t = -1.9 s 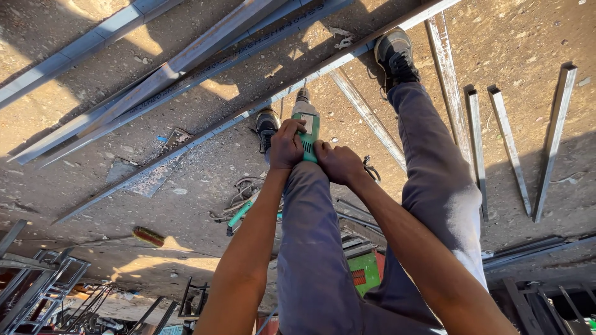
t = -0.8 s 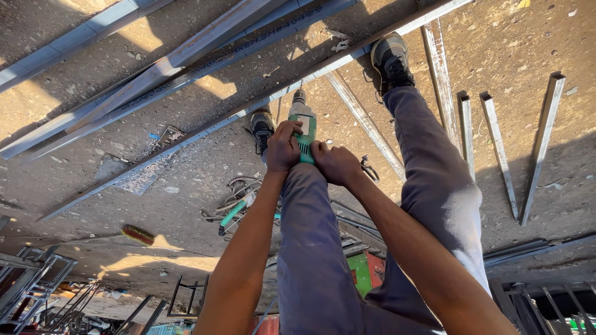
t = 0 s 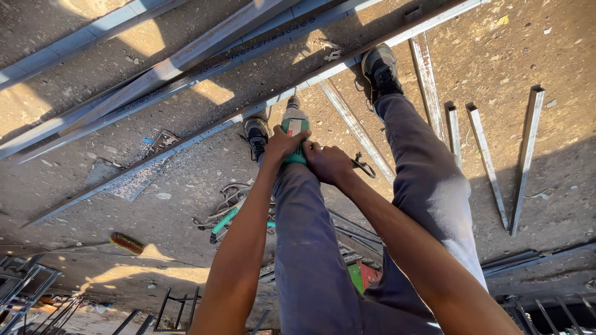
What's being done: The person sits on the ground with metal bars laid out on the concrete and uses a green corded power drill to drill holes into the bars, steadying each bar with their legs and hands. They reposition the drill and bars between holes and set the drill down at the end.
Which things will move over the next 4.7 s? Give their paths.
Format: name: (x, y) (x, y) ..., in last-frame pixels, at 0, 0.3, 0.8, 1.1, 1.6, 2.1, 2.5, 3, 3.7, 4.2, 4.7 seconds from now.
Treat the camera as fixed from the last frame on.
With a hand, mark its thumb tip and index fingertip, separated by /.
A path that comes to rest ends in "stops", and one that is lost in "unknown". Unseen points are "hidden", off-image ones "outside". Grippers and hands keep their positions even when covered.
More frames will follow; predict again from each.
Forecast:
green corded power drill: (295, 131) (295, 132) (299, 126) (302, 143) (334, 173) (337, 140) (330, 130) (331, 126) stops
left hand: (311, 132)/(281, 127) (309, 132)/(283, 131) (313, 126)/(289, 125) (319, 143)/(288, 138) (354, 171)/(310, 160) (354, 140)/(318, 133) (345, 127)/(311, 121) (348, 123)/(312, 117) (351, 121)/(314, 114) (355, 121)/(317, 116) (357, 120)/(318, 116)
right hand: (317, 163)/(311, 146) (316, 161)/(311, 146) (316, 152)/(313, 135) (317, 176)/(315, 152) (349, 212)/(350, 186) (354, 178)/(355, 159) (347, 168)/(347, 145) (345, 165)/(347, 140) (347, 163)/(350, 140) (351, 164)/(353, 141) (348, 165)/(350, 145)

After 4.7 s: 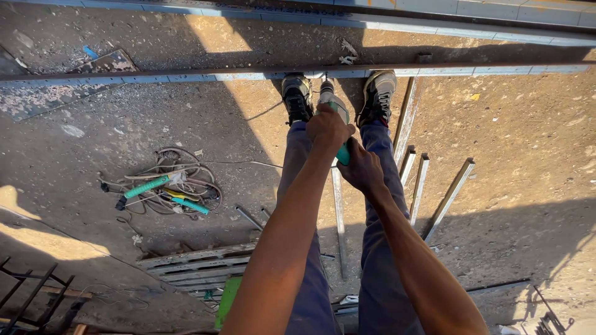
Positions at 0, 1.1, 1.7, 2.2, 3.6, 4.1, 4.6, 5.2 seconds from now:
green corded power drill: (334, 119) (333, 116) (329, 116) (341, 104) (336, 105) (338, 104) (341, 103) (343, 101)
left hand: (356, 125)/(319, 106) (355, 121)/(318, 103) (330, 117)/(326, 115) (339, 106)/(344, 103) (333, 106)/(339, 107) (333, 107)/(341, 107) (333, 104)/(340, 105) (334, 101)/(341, 103)
right hand: (340, 162)/(350, 142) (339, 157)/(349, 140) (338, 162)/(340, 138) (359, 146)/(358, 129) (351, 149)/(351, 134) (355, 148)/(354, 132) (357, 145)/(357, 129) (358, 140)/(358, 127)

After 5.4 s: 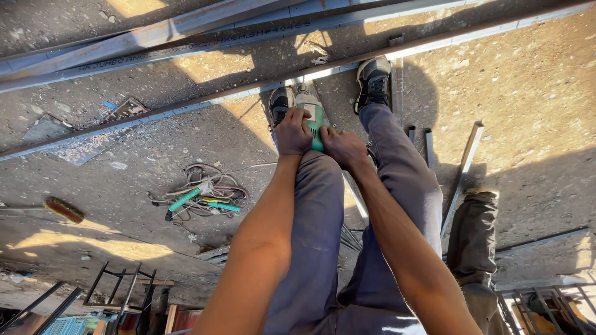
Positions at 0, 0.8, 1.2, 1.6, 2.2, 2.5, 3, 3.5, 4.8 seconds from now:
left hand: (301, 116)/(308, 118) (298, 114)/(307, 114) (297, 113)/(306, 114) (301, 113)/(310, 114) (300, 116)/(309, 118) (299, 115)/(308, 118) (299, 115)/(308, 117) (295, 114)/(306, 115) (332, 112)/(297, 111)

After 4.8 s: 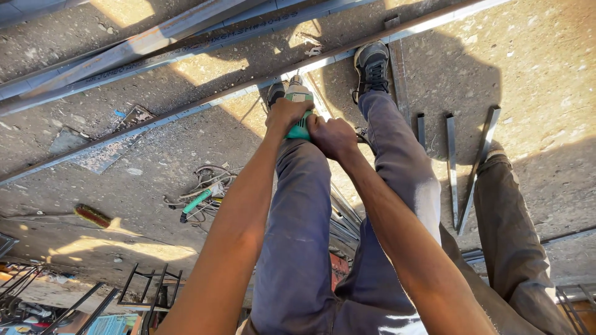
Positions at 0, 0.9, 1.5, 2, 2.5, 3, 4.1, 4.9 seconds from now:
green corded power drill: (298, 108) (298, 108) (298, 108) (298, 108) (298, 109) (297, 110) (299, 123) (298, 118)
left hand: (321, 105)/(288, 106) (318, 105)/(290, 107) (316, 106)/(291, 108) (316, 105)/(290, 106) (316, 103)/(289, 106) (320, 106)/(289, 107) (318, 122)/(283, 116) (313, 115)/(279, 108)
right hand: (320, 136)/(316, 122) (321, 134)/(315, 119) (320, 132)/(314, 118) (321, 133)/(315, 119) (323, 135)/(316, 120) (322, 137)/(316, 126) (315, 157)/(314, 137) (312, 154)/(313, 136)

